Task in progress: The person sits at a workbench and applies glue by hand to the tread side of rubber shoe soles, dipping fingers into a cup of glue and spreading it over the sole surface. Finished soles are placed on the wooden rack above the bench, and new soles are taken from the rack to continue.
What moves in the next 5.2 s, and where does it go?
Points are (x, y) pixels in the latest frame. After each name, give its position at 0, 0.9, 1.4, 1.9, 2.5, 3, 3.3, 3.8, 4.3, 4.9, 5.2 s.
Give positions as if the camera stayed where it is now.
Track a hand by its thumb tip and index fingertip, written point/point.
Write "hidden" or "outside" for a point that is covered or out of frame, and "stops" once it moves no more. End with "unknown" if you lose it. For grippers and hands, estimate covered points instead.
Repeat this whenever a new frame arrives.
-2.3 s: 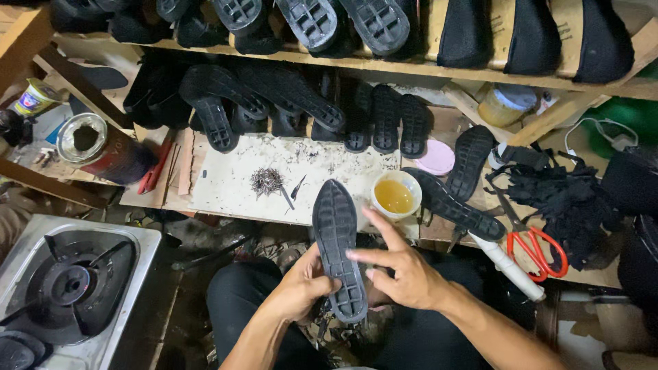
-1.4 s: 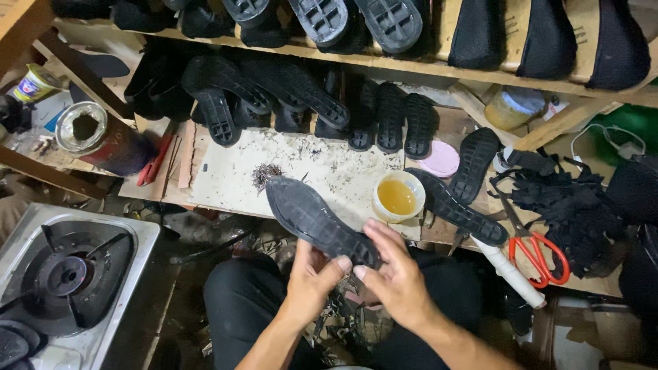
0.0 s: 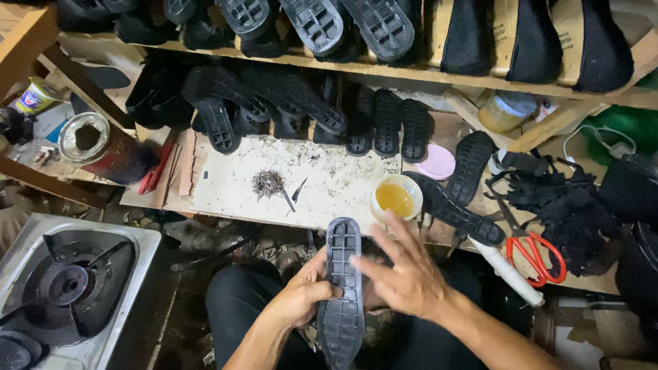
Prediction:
black rubber shoe sole: (342, 293) (337, 279) (338, 266) (323, 253) (351, 319) (439, 112) (446, 125) (441, 135) stops
black rubber shoe sole: (469, 168) (469, 168) (469, 168) (469, 168) (469, 168) (469, 168) (471, 161) (473, 155) (475, 163) (318, 256) (313, 263)
left hand: (332, 294)/(351, 242) (336, 292)/(342, 249) (337, 288)/(342, 241) (325, 266)/(325, 230) (317, 347)/(340, 325) (240, 266)/(254, 273) (230, 268)/(250, 291) (244, 272)/(261, 289) (251, 273)/(261, 288) (312, 261)/(314, 248) (314, 269)/(314, 259)
right hand: (375, 272)/(354, 258) (396, 229)/(398, 214) (376, 275)/(351, 258) (368, 314)/(350, 312) (396, 308)/(352, 265) (454, 146)/(499, 103) (434, 140)/(475, 113) (450, 183)/(464, 160) (464, 166)/(477, 137) (381, 227)/(388, 207) (392, 227)/(399, 209)

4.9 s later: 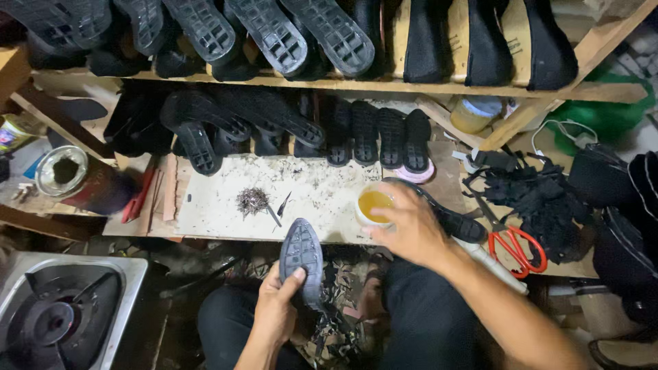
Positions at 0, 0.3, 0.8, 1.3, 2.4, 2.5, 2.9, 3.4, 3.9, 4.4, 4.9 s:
black rubber shoe sole: (304, 267) (301, 274) (333, 297) (338, 297) (314, 268) (317, 260) (312, 261) (327, 269) (312, 257) (312, 246) (346, 291)
left hand: (301, 273)/(303, 260) (305, 281)/(304, 270) (330, 292)/(341, 262) (337, 296)/(348, 263) (304, 255)/(313, 243) (320, 276)/(323, 253) (319, 280)/(321, 254) (328, 292)/(333, 254) (318, 273)/(320, 245) (331, 276)/(319, 240) (335, 312)/(347, 271)
right hand: (365, 233)/(371, 213) (377, 232)/(383, 214) (371, 264)/(349, 245) (376, 251)/(361, 240) (346, 302)/(337, 260) (351, 288)/(345, 243) (372, 237)/(378, 210) (362, 283)/(342, 264) (358, 291)/(341, 296) (349, 286)/(353, 236) (366, 264)/(359, 218)

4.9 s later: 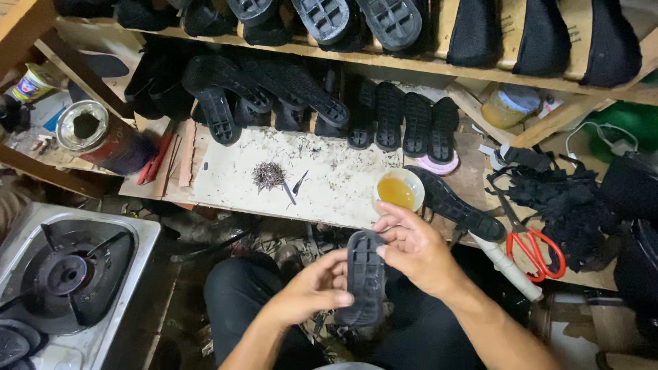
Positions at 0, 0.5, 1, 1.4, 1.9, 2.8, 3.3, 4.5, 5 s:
black rubber shoe sole: (364, 277) (343, 277) (341, 278) (336, 279) (329, 276) (339, 281) (334, 280) (336, 259) (318, 228)
left hand: (345, 297)/(359, 257) (346, 281)/(348, 249) (342, 285)/(345, 253) (339, 287)/(342, 253) (331, 281)/(332, 251) (338, 277)/(344, 242) (335, 276)/(336, 241) (339, 286)/(341, 231) (333, 255)/(320, 214)
right hand: (380, 252)/(377, 206) (374, 239)/(376, 212) (369, 240)/(368, 215) (371, 237)/(370, 213) (379, 250)/(370, 228) (371, 272)/(353, 256) (374, 276)/(347, 274) (375, 259)/(357, 244) (365, 279)/(349, 273)

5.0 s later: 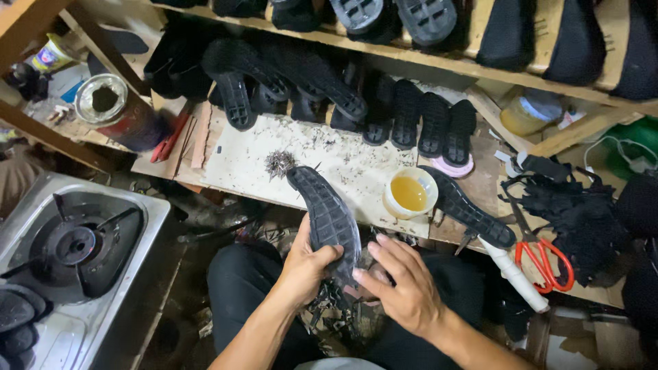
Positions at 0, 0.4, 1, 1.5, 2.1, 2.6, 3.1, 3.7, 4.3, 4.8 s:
black rubber shoe sole: (329, 222) (347, 268) (372, 289) (513, 108) (494, 120) (489, 131) stops
black rubber shoe sole: (466, 210) (466, 210) (466, 210) (466, 210) (466, 210) (453, 203) (454, 202) (329, 270) (353, 269) (346, 247)
left hand: (340, 251)/(330, 208) (332, 302)/(353, 257) (304, 303)/(320, 258) (269, 265)/(271, 243) (273, 273)/(275, 257) (263, 262)/(266, 277) (330, 292)/(337, 261) (324, 267)/(333, 262) (351, 266)/(359, 244) (328, 230)/(339, 220)
right hand: (370, 277)/(355, 269) (389, 277)/(372, 239) (410, 306)/(390, 240) (487, 129)/(533, 93) (486, 148)/(499, 121) (451, 212)/(459, 181) (452, 229)/(466, 183) (397, 226)/(409, 205) (390, 258)/(372, 243) (364, 293)/(364, 246)

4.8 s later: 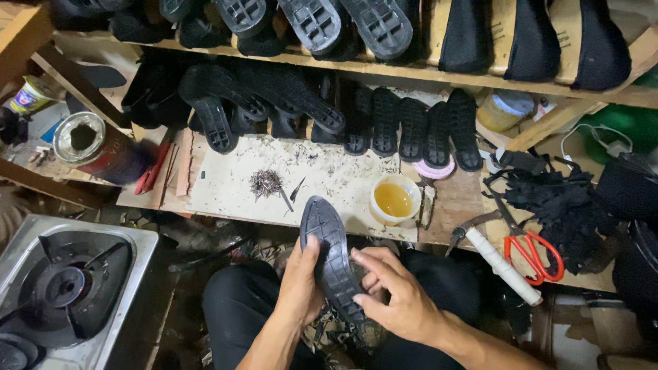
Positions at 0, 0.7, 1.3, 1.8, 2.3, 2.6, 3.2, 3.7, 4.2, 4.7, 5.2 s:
black rubber shoe sole: (333, 259) (329, 263) (335, 255) (320, 231) (372, 290) (349, 273) (340, 287) (344, 277) (326, 280) (335, 272) (332, 250)
left hand: (318, 242)/(328, 230) (329, 281)/(333, 244) (329, 267)/(335, 230) (330, 247)/(321, 217) (329, 295)/(351, 261) (346, 285)/(350, 257) (335, 286)/(345, 243) (336, 278)/(338, 239) (324, 277)/(325, 249) (337, 286)/(338, 245) (341, 276)/(335, 230)
right hand: (359, 302)/(355, 255) (388, 231)/(393, 223) (376, 269)/(356, 266) (364, 282)/(361, 258) (383, 253)/(379, 203) (374, 231)/(366, 202) (388, 247)/(381, 235) (380, 267)/(359, 266) (395, 225)/(402, 216) (374, 273)/(348, 257) (376, 265)/(352, 252)

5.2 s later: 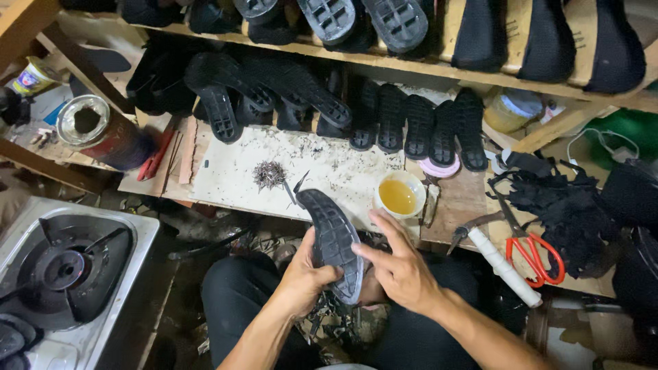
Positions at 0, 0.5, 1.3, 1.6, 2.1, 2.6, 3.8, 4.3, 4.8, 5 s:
black rubber shoe sole: (334, 245) (326, 240) (361, 296) (429, 196) (453, 158) (468, 178) stops
left hand: (342, 272)/(337, 225) (332, 263)/(326, 220) (298, 311)/(313, 267) (235, 260)/(247, 248) (212, 248)/(246, 270) (237, 257)/(283, 236) (341, 249)/(349, 259) (379, 300)/(401, 264) (381, 319)/(414, 265) (421, 363)/(460, 303)
right hand: (377, 261)/(354, 248) (368, 299)/(348, 296) (412, 299)/(381, 243) (451, 230)/(476, 167) (464, 188)/(500, 150) (442, 240)/(472, 183) (407, 245)/(417, 201) (482, 353)/(449, 226) outside/(479, 281) outside/(580, 333)

